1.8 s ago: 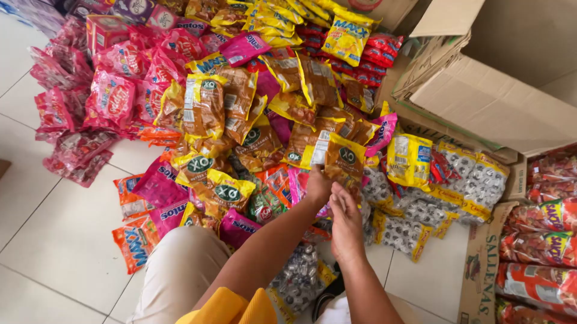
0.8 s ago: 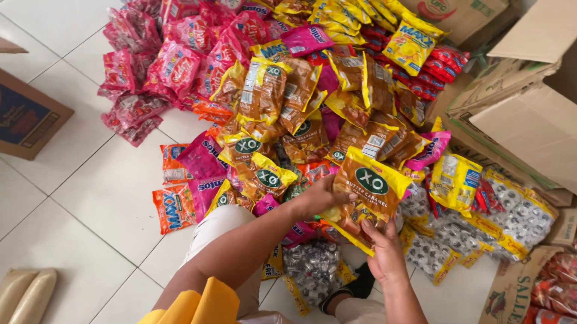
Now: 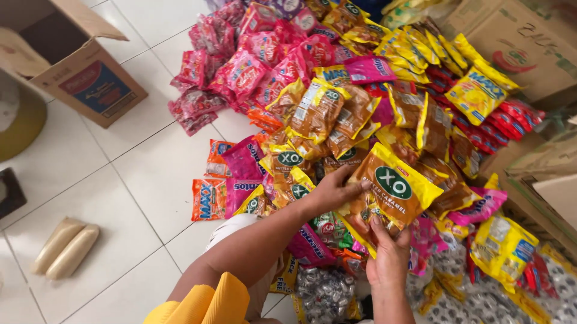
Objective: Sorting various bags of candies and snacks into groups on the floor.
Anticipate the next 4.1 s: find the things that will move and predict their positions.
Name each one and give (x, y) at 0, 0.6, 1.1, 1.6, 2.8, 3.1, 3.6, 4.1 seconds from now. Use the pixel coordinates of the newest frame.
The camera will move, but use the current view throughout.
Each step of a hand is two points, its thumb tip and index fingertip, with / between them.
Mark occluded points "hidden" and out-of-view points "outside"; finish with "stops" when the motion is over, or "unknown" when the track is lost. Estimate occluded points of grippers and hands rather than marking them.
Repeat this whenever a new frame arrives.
brown and yellow XO butter caramel bag: (388, 195) (368, 196) (353, 186) (327, 165) hidden hidden hidden hidden
brown and yellow XO butter caramel bag: (317, 110) (316, 105) (323, 109) (269, 157) (172, 201) (145, 228) (119, 239) (124, 239)
left hand: (367, 184)/(361, 171) (340, 144)/(332, 119) (315, 125)/(299, 101) (242, 158)/(248, 140) (152, 212)/(155, 203) (129, 242)/(130, 234) (118, 254)/(114, 249) (112, 251)/(103, 260)
right hand: (375, 219)/(388, 208) (359, 225)/(375, 211) (346, 213)/(365, 189) (330, 191)/(335, 174) (174, 208)/(178, 178) (159, 231)/(158, 200) (139, 239)/(128, 213) (139, 246)/(130, 225)

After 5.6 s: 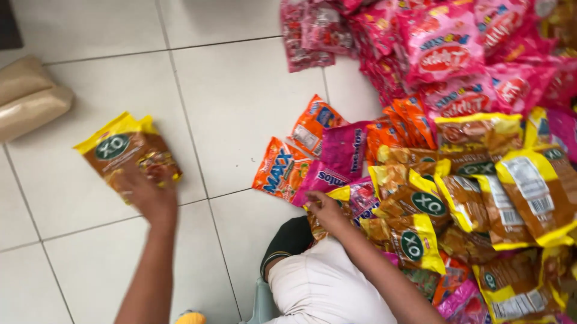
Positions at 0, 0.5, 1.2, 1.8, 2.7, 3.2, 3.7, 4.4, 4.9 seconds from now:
brown and yellow XO butter caramel bag: (126, 160) (131, 175) (131, 175) (94, 163) (176, 225) stops
brown and yellow XO butter caramel bag: (538, 193) (538, 193) (538, 193) (538, 193) (538, 193) (519, 220) (513, 241) (449, 230) (449, 214)
brown and yellow XO butter caramel bag: (500, 212) (500, 212) (500, 212) (500, 212) (500, 212) hidden hidden (514, 225) (530, 243)
left hand: (170, 175)/(133, 162) (286, 199)/(272, 170) (298, 196)/(282, 171) (152, 164)/(145, 137) (482, 260)/(502, 249) (455, 245)/(510, 223) (493, 244)/(493, 224) (442, 237)/(433, 206) (443, 227)/(430, 191)
right hand: (307, 204)/(306, 194) (332, 229)/(331, 216) (355, 251)/(353, 239) (368, 245)/(369, 232) (506, 257)/(525, 247) (487, 262)/(490, 249) (513, 288)/outside (500, 262)/(512, 257) (531, 269)/(540, 265)

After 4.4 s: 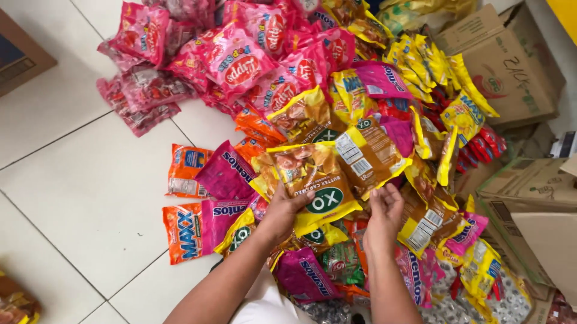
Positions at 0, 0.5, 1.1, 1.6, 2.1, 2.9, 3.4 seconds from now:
brown and yellow XO butter caramel bag: (14, 302) (14, 302) (14, 302) (14, 302) (14, 302) (14, 302) outside
brown and yellow XO butter caramel bag: (311, 184) (307, 172) (272, 173) hidden hidden hidden hidden
brown and yellow XO butter caramel bag: (370, 157) (380, 166) (310, 180) (310, 203) (207, 245) (32, 262) (50, 284)
left hand: (312, 192)/(301, 170) (307, 184)/(292, 160) (279, 175)/(285, 165) (292, 225)/(274, 172) (191, 268)/(168, 239) (38, 280)/outside (1, 307)/outside
right hand: (373, 191)/(383, 183) (387, 186)/(393, 179) (338, 224)/(334, 215) (316, 227)/(329, 198) (236, 245)/(239, 212) (100, 283)/(85, 263) (106, 294)/(94, 281)

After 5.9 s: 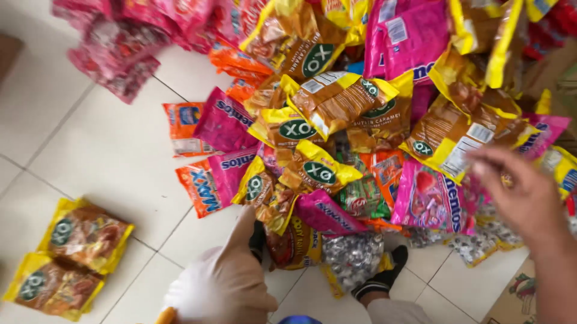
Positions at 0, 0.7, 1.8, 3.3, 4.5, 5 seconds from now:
brown and yellow XO butter caramel bag: hidden hidden (366, 202) (385, 214) (369, 180) (370, 189)
brown and yellow XO butter caramel bag: hidden hidden hidden (509, 109) (428, 189) (406, 202)
left hand: (201, 310)/(195, 300) (291, 201)/(287, 196) (352, 202)/(310, 145) (382, 202)/(381, 188) (366, 171)/(364, 160) (369, 184)/(358, 169)
right hand: (476, 168)/(470, 154) (386, 258)/(389, 237) (405, 210)/(406, 199) (464, 136)/(482, 122) (448, 209)/(485, 190) (406, 210)/(440, 184)

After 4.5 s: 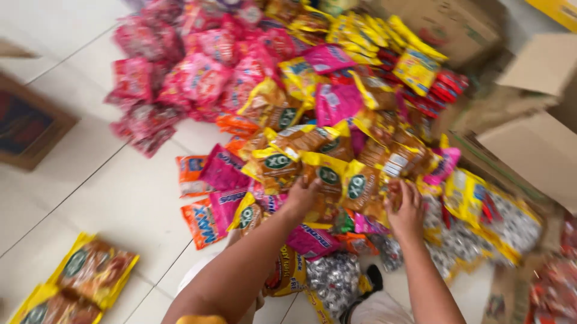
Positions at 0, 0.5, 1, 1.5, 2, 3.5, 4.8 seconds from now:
brown and yellow XO butter caramel bag: (94, 269) (94, 269) (94, 269) (94, 269) (94, 269) (94, 269) (103, 260)
brown and yellow XO butter caramel bag: (370, 191) (357, 204) (354, 182) (334, 183) (208, 193) (50, 312) outside
left hand: (318, 179)/(318, 175) (314, 179)/(309, 175) (321, 167)/(318, 167) (316, 165)/(320, 146) (202, 213)/(191, 176) outside (103, 304)/(96, 289)
right hand: (388, 204)/(405, 183) (359, 211)/(376, 186) (372, 190)/(372, 171) (345, 193)/(355, 159) (224, 193)/(232, 164) (90, 295)/(93, 273) (86, 285)/(91, 267)

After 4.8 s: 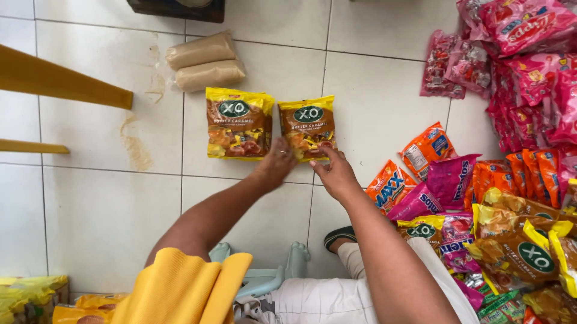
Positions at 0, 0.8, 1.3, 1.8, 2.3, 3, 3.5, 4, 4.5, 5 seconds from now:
brown and yellow XO butter caramel bag: (308, 129) (279, 126) (279, 126) (279, 126) (279, 126) hidden hidden hidden hidden hidden
left hand: (285, 167)/(293, 151) (329, 177)/(342, 162) outside outside outside outside outside outside outside outside
right hand: (311, 162)/(321, 147) (335, 159)/(347, 142) outside outside outside outside outside outside outside outside

